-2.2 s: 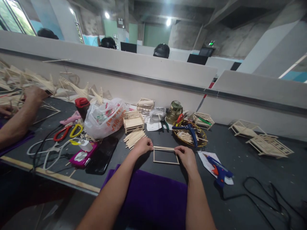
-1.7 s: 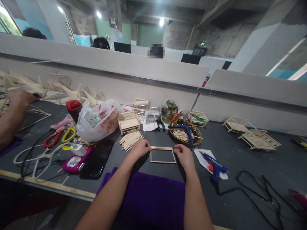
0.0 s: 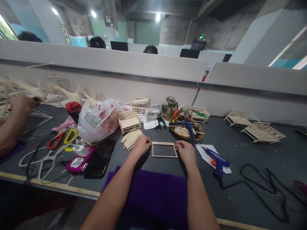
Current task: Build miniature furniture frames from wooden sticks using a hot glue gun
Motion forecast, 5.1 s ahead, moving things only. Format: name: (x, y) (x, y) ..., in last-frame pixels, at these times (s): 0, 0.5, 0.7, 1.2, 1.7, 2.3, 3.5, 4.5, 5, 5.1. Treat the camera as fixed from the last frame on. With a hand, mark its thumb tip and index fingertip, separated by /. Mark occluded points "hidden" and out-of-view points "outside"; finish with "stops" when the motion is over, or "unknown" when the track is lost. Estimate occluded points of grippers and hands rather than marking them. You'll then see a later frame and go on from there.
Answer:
blue hot glue gun: (219, 162) (219, 162) (219, 162) (219, 162) (219, 162) (217, 156) (223, 155) (190, 150) stops
white paper sheet: (209, 155) (209, 155) (209, 155) (209, 155) (209, 155) (209, 155) (209, 155) (215, 159) stops
left hand: (150, 144)/(151, 144) (151, 144)/(152, 144) (150, 143)/(152, 144) (142, 127)/(141, 123) (170, 149)/(171, 131) (162, 142)/(163, 144) (162, 145)/(164, 146) (162, 144)/(161, 146) stops
right hand: (178, 145)/(175, 144) (178, 145)/(175, 144) (181, 142)/(178, 141) (189, 137)/(190, 136) (174, 130)/(157, 126) (216, 151)/(222, 148) (215, 158)/(223, 159) (187, 154)/(189, 152) stops

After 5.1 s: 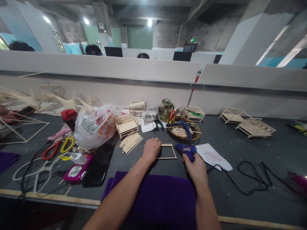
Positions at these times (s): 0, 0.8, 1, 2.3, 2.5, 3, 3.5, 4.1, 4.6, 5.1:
blue hot glue gun: (189, 150) (188, 150) (188, 150) (188, 150) (188, 150) (188, 151) (189, 150) (189, 151) (190, 151) (182, 148)
thin wooden stick: (166, 146) (163, 140) (163, 141) (163, 141) (163, 141) (163, 141) (163, 141) (163, 140) (162, 140) (155, 133)
left hand: (160, 146)/(160, 147) (158, 142)/(159, 144) (158, 142)/(159, 144) (158, 143)/(160, 144) (158, 142)/(160, 144) (158, 143)/(160, 144) (158, 143)/(160, 144) (158, 143)/(159, 144) (158, 142)/(160, 144) (153, 137)/(154, 138)
right hand: (185, 154)/(187, 153) (185, 154)/(187, 153) (185, 154)/(187, 153) (185, 154)/(187, 153) (185, 154)/(187, 153) (185, 154)/(187, 153) (186, 155)/(187, 154) (186, 155)/(188, 153) (185, 155)/(187, 155) (177, 153)/(178, 151)

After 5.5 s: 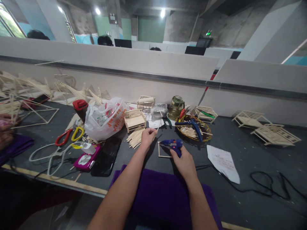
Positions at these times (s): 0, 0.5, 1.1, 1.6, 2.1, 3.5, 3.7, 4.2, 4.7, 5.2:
blue hot glue gun: (175, 145) (174, 146) (173, 145) (173, 145) (173, 145) (174, 146) (175, 146) (220, 148) (226, 157) (233, 166)
thin wooden stick: (158, 130) (158, 131) (159, 131) (159, 131) (160, 131) (161, 132) (162, 132) (166, 133) (170, 139) (169, 143)
left hand: (158, 132)/(157, 133) (159, 132)/(158, 134) (159, 133)/(158, 134) (159, 133)/(158, 134) (159, 135)/(158, 136) (158, 136)/(159, 137) (158, 136)/(159, 137) (161, 137)/(162, 138) (164, 140)/(165, 142) (166, 142)/(166, 144)
right hand: (173, 150)/(175, 145) (172, 150)/(174, 146) (172, 150)/(174, 146) (172, 150)/(174, 146) (172, 151)/(174, 146) (172, 151)/(174, 147) (173, 151)/(175, 147) (211, 151)/(213, 155) unknown

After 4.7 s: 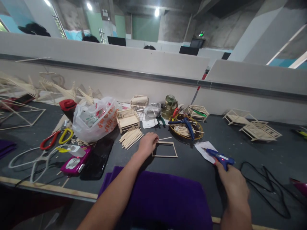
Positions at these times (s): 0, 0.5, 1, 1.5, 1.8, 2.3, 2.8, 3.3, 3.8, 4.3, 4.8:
blue hot glue gun: (216, 154) (222, 163) stops
left hand: (157, 140)/(158, 142) (158, 142)/(159, 144) (156, 139)/(158, 139) (149, 140)/(151, 139) (150, 141)/(151, 140) stops

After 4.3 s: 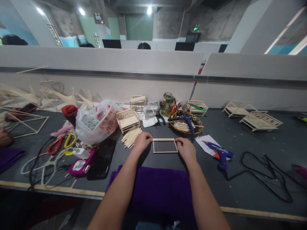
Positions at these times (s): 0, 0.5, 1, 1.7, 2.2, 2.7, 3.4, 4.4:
left hand: (151, 140)/(153, 139) (152, 140)/(152, 139) (148, 138)/(149, 137) (145, 136)/(147, 136) (146, 136)/(147, 136) (139, 136)/(139, 137) (144, 134)/(145, 136) (146, 127)/(146, 129)
right hand: (180, 142)/(175, 141) (179, 142)/(175, 141) (179, 142)/(175, 141) (167, 141)/(162, 136) (165, 144)/(158, 140) (160, 152)/(161, 151) (187, 135)/(188, 142) (220, 150)/(233, 156)

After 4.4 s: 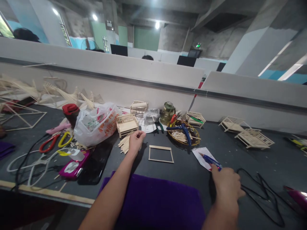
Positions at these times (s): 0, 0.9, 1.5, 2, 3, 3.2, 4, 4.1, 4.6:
blue hot glue gun: (214, 164) (194, 148) (180, 138) (186, 138) (163, 146) stops
thin wooden stick: (142, 141) (148, 142) (149, 135) (150, 130) (143, 142) stops
left hand: (146, 134)/(145, 135) (152, 135)/(151, 138) (151, 134)/(152, 138) (150, 132)/(150, 133) stops

